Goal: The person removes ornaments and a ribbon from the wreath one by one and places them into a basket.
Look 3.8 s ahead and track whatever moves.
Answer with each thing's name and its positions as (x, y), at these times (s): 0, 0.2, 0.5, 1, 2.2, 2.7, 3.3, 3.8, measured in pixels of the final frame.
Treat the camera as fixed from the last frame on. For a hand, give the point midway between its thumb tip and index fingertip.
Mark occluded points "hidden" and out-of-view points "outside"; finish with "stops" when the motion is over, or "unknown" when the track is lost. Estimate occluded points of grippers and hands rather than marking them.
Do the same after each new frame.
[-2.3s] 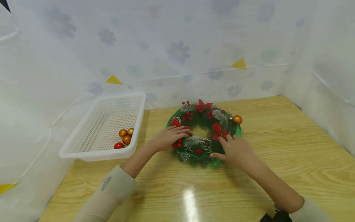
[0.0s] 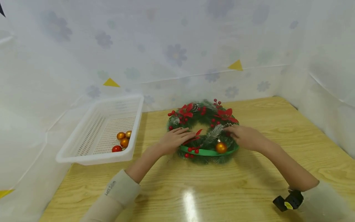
gold ball ornament: (221, 148) (216, 149) (215, 148) (217, 150) (223, 137) (221, 130) (218, 124) (190, 115)
left hand: (189, 139) (186, 136) (185, 134) (220, 151) (225, 139) (224, 131) (221, 124) (193, 116)
right hand: (229, 133) (227, 134) (232, 126) (229, 129) stops

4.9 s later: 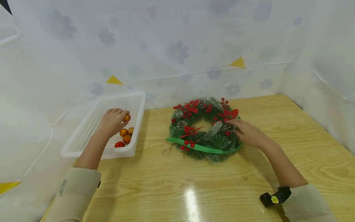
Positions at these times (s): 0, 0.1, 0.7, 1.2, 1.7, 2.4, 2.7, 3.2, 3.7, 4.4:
gold ball ornament: (126, 118) (125, 120) (116, 129) (116, 134) (114, 137) stops
green ribbon: (205, 149) (205, 149) (205, 149) (205, 149) (205, 149) (205, 149) (205, 149) (205, 149) (212, 157) (209, 161)
left hand: (130, 118) (127, 121) (119, 130) (118, 134) (119, 128) (163, 114) (199, 130) (220, 152) (204, 148) (188, 140)
right hand: (231, 127) (232, 127) (231, 127) (231, 127) (231, 127) (231, 127) (231, 127) (232, 127) (229, 135) (217, 133)

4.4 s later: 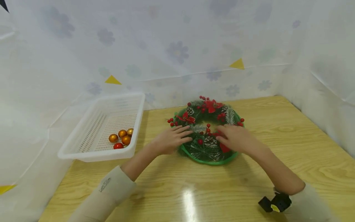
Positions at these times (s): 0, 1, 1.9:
left hand: (188, 141) (203, 145) (179, 127)
right hand: (217, 134) (226, 123) (228, 122)

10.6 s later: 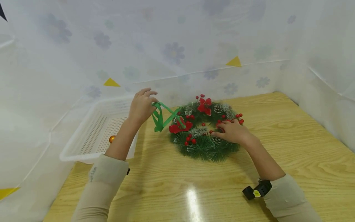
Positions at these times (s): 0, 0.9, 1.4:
green ribbon: (160, 117) (168, 130) (168, 128)
left hand: (158, 106) (168, 120) (166, 120)

